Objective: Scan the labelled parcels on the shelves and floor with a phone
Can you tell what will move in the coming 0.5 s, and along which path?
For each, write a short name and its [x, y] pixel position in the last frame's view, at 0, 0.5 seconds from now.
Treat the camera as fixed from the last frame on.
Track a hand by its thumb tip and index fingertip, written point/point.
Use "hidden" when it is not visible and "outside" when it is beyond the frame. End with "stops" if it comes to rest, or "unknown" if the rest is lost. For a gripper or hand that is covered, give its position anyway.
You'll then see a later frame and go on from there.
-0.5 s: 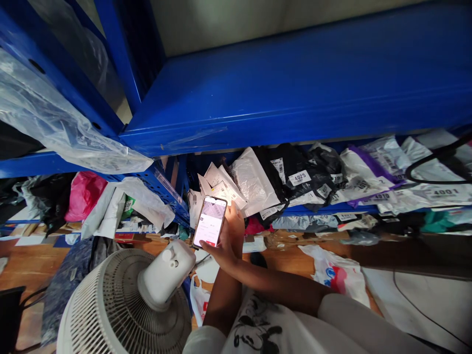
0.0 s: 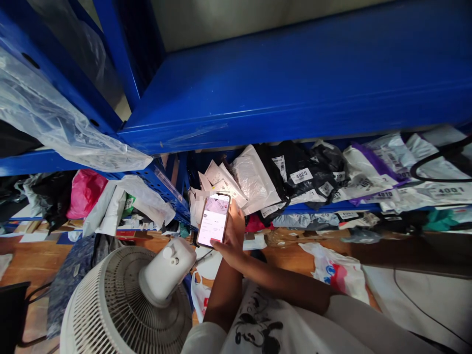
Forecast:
smartphone: [227, 218] [243, 215]

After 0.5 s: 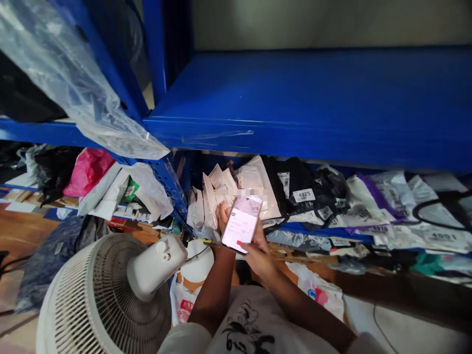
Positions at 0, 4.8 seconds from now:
smartphone: [242, 222] [206, 216]
right hand: [241, 243]/[252, 214] [210, 237]/[208, 203]

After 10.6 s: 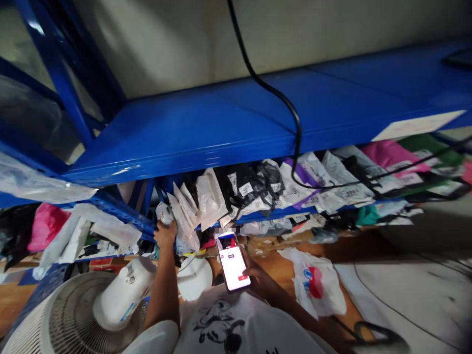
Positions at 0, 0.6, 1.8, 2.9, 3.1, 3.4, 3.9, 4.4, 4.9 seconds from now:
smartphone: hidden [278, 278] [330, 336] [310, 321] [305, 304] [274, 266] [256, 249] [259, 247] [246, 240]
bright pink mailer bag: hidden [225, 237] [225, 237] [225, 237] [225, 237] [225, 237] [225, 237] [225, 237] [220, 245]
small grey mailer bag: hidden hidden hidden hidden hidden hidden [242, 222] [236, 233] [236, 230]
left hand: [173, 221]/[158, 224] [238, 247]/[235, 242] outside/[305, 310] [306, 343]/[297, 307] [264, 279]/[260, 265] [242, 234]/[246, 225] [240, 226]/[239, 226] [232, 235]/[231, 227] [236, 232]/[228, 228]

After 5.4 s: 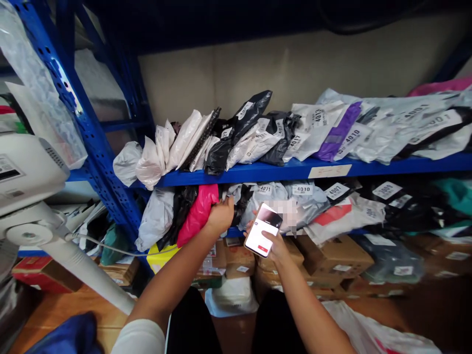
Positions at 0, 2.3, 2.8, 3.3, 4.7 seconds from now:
smartphone: [263, 230] [226, 224] [226, 222] [236, 233] [263, 261]
right hand: [260, 232]/[255, 216] [232, 211]/[217, 217] [234, 210]/[218, 215] [240, 225]/[231, 219] [275, 269]/[259, 243]

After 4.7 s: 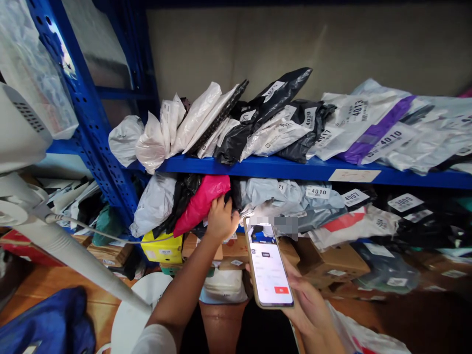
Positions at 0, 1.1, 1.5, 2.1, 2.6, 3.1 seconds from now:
smartphone: [268, 264] [211, 242] [211, 243] [214, 252] [231, 270] [251, 279]
left hand: [231, 209]/[228, 197] [205, 218]/[205, 208] [206, 219]/[205, 207] [203, 219]/[205, 207] [210, 219]/[205, 207] [211, 220]/[204, 211]
right hand: [283, 276]/[264, 243] [222, 232]/[212, 226] [220, 232]/[211, 228] [216, 267]/[215, 231] [237, 299]/[229, 245] [257, 304]/[249, 256]

